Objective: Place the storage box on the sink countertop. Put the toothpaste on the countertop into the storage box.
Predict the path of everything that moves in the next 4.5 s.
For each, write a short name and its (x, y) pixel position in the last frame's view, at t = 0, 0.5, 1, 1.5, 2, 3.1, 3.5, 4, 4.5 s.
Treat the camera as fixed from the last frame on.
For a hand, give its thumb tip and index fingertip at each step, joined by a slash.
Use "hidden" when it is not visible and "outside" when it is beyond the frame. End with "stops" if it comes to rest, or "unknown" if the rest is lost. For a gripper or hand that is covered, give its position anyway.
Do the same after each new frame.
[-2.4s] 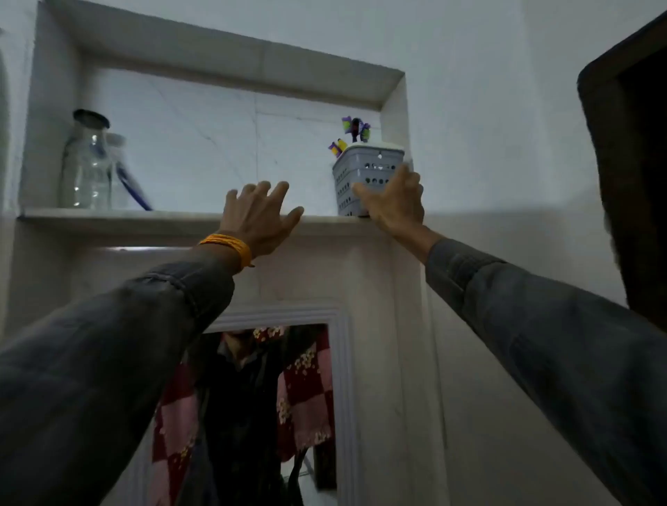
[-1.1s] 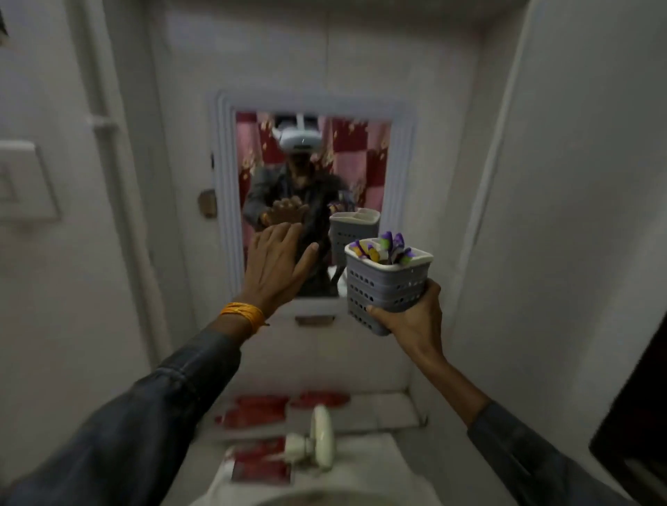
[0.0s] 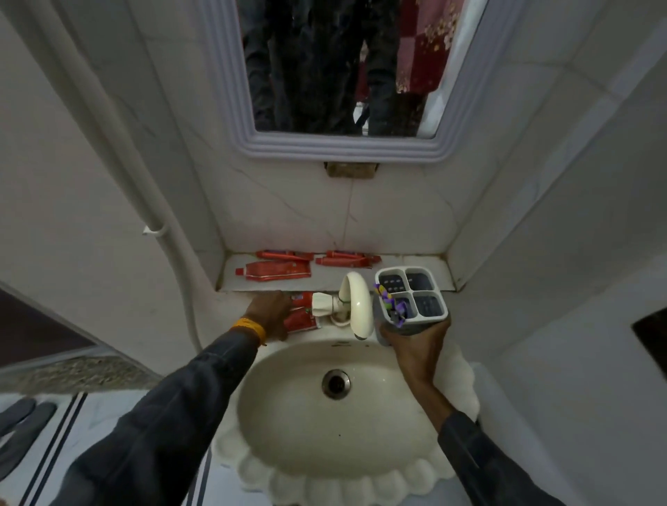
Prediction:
red toothpaste tube with white cap: (298, 302) (318, 243) (395, 253) (388, 277) (379, 280) hidden hidden (381, 277) (381, 278)
red toothpaste tube: (299, 322) (299, 322) (299, 322) (299, 322) (299, 322) (380, 256) (384, 269) stops
left hand: (285, 335)/(290, 303) (334, 260)/(324, 243) (400, 252)/(389, 245) (383, 271)/(382, 273) (296, 282)/(292, 281) (378, 269)/(378, 260) (371, 267)/(374, 264) (286, 272)/(285, 262) (282, 272)/(282, 265)
right hand: (374, 329)/(428, 305) (374, 333)/(424, 307) (373, 332)/(422, 306) (371, 326)/(418, 299) (371, 329)/(420, 301) (369, 320)/(416, 288) (372, 326)/(414, 289) (371, 330)/(417, 292) (370, 330)/(419, 295)

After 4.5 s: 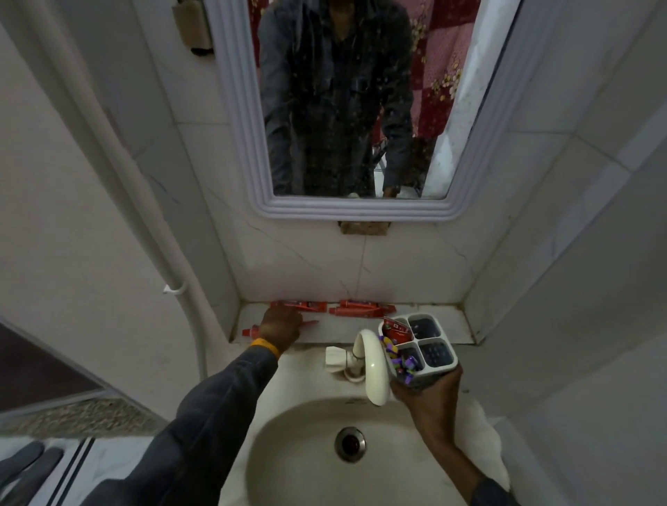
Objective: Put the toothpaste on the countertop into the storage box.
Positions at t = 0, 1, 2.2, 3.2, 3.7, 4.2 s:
large red toothpaste tube: (279, 329) (433, 320) (424, 320) (433, 320) (426, 320) (426, 321)
slim red toothpaste tube: (301, 306) (301, 306) (350, 278) (420, 326) hidden hidden
small red toothpaste tube: (356, 312) (356, 312) (356, 312) (356, 312) (369, 311) (367, 290)
left hand: (295, 324)/(295, 316) (424, 316)/(422, 309) (357, 285)/(351, 277) (419, 322)/(415, 322) (344, 313)/(344, 309) (365, 315)/(356, 309)
right hand: (385, 388)/(435, 351) (385, 374)/(437, 345) (383, 386)/(433, 350) (387, 376)/(438, 350) (386, 380)/(435, 349) (381, 384)/(433, 349)

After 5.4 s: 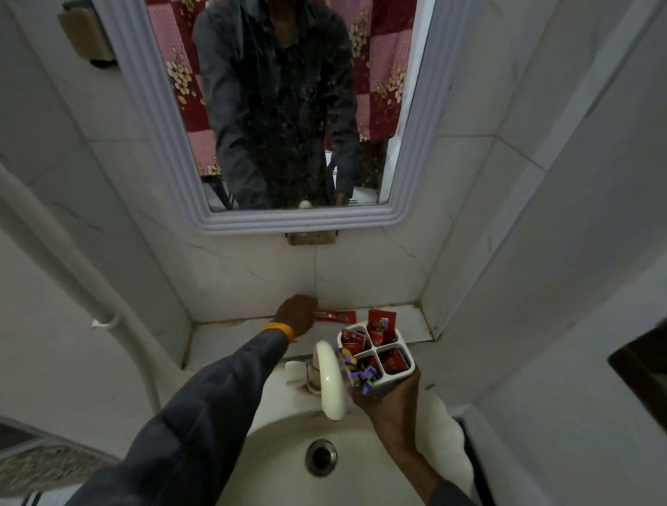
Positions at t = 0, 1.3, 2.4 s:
gray perforated storage box with toothbrushes: (376, 359) (384, 372) (418, 310)
red toothpaste tube with white cap: (352, 342) hidden (401, 283)
red toothpaste tube: (354, 337) hidden (402, 278)
large red toothpaste tube: (381, 327) (390, 323) (428, 275)
small red toothpaste tube: (394, 362) (401, 370) (440, 302)
small red toothpaste tube: (333, 316) (401, 364) (445, 300)
left hand: (313, 317)/(314, 307) (391, 361)/(390, 345) (366, 295)/(358, 268)
right hand: (345, 396)/(391, 352) (347, 390)/(398, 356) (387, 323)/(440, 307)

